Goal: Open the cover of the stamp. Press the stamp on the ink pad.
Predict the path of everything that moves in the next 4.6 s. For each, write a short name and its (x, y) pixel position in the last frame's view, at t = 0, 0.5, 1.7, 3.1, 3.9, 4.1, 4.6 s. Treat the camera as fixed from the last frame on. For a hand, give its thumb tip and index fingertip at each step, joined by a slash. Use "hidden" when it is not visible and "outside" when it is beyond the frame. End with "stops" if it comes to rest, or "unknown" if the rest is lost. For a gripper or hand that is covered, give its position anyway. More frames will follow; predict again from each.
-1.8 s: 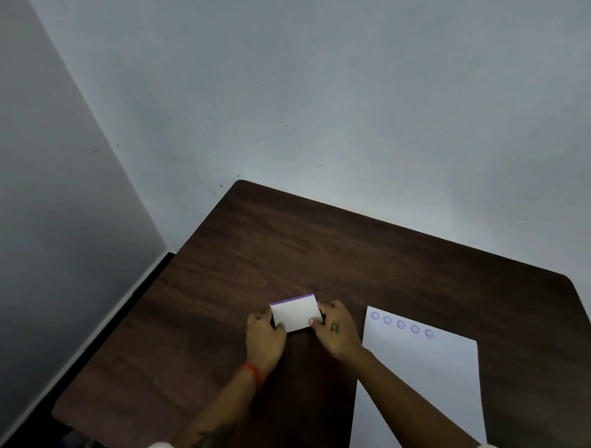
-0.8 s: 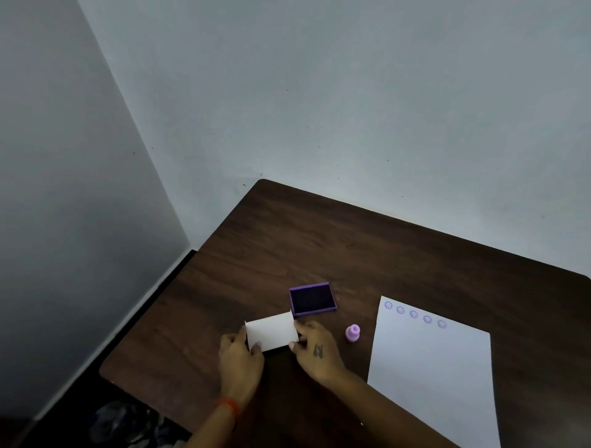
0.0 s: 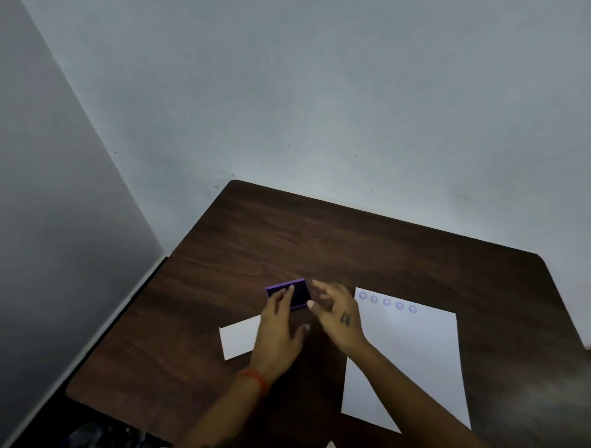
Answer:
small pink stamp: (331, 323) (332, 322) (340, 317) (317, 295) (276, 298) (277, 301) (274, 293)
round pink stamp cap: hidden hidden (330, 321) (327, 334) stops
left hand: (306, 324)/(290, 285) (329, 326)/(330, 319) (336, 324)/(334, 315) (287, 313)/(266, 273) (279, 311)/(267, 278) stops
right hand: (309, 302)/(313, 279) (327, 318)/(327, 319) (335, 313)/(336, 314) (318, 299)/(313, 288) (277, 302)/(273, 288) stops

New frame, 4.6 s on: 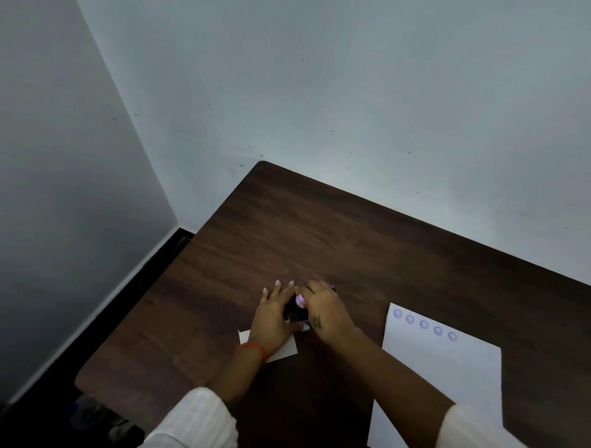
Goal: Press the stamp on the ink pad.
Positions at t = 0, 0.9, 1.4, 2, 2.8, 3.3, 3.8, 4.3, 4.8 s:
small pink stamp: (301, 299) (310, 294) (308, 308) (318, 308) (330, 302) stops
right hand: (304, 309)/(299, 291) (314, 290)/(314, 296) (308, 306)/(303, 297) (319, 307)/(315, 301) (330, 298)/(327, 300) (327, 304)/(324, 299) (334, 300)/(330, 296) (336, 310)/(328, 299) (329, 298)/(330, 302)

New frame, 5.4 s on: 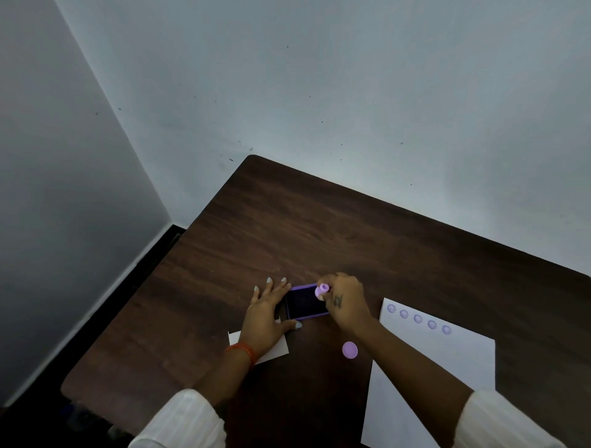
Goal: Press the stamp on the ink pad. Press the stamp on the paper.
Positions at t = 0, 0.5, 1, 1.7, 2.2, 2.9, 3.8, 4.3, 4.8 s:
small pink stamp: (322, 291) (321, 291) (405, 326) (498, 360) (468, 332) (456, 333) (456, 333) (468, 333) (484, 361)
left hand: (300, 318)/(288, 277) (300, 319)/(289, 277) (303, 318)/(287, 272) (441, 351)/(438, 308) (436, 355)/(440, 311) (437, 356)/(440, 312) (437, 357)/(439, 313) (436, 355)/(438, 311) (393, 340)/(390, 296)
right hand: (323, 286)/(322, 291) (323, 291)/(321, 297) (410, 336)/(398, 320) (497, 362)/(487, 352) (463, 327)/(466, 329) (450, 337)/(456, 325) (453, 337)/(453, 325) (470, 333)/(465, 327) (482, 362)/(479, 358)

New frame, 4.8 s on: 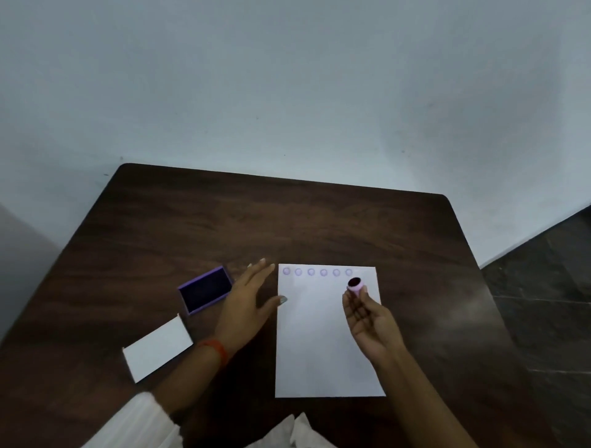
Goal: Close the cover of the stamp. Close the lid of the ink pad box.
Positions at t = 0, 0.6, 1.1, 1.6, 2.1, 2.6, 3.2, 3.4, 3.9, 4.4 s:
small pink stamp: (356, 286) (311, 328) (286, 322) (265, 320) (259, 319) (258, 319) (255, 309) (256, 307) (253, 310) (251, 313)
left hand: (283, 296)/(273, 259) (257, 331)/(250, 304) (264, 332)/(260, 316) (260, 333)/(258, 311) (254, 327)/(254, 312) (254, 327)/(253, 313) (247, 326)/(243, 299) (230, 330)/(219, 293) (129, 347)/(108, 323) (139, 360)/(132, 349)
right hand: (357, 288)/(349, 285) (314, 329)/(306, 326) (287, 322)/(281, 315) (258, 318)/(260, 310) (249, 316)/(255, 306) (250, 318)/(254, 312) (240, 310)/(246, 309) (252, 298)/(252, 314) (204, 325)/(212, 304) (171, 351)/(176, 322)

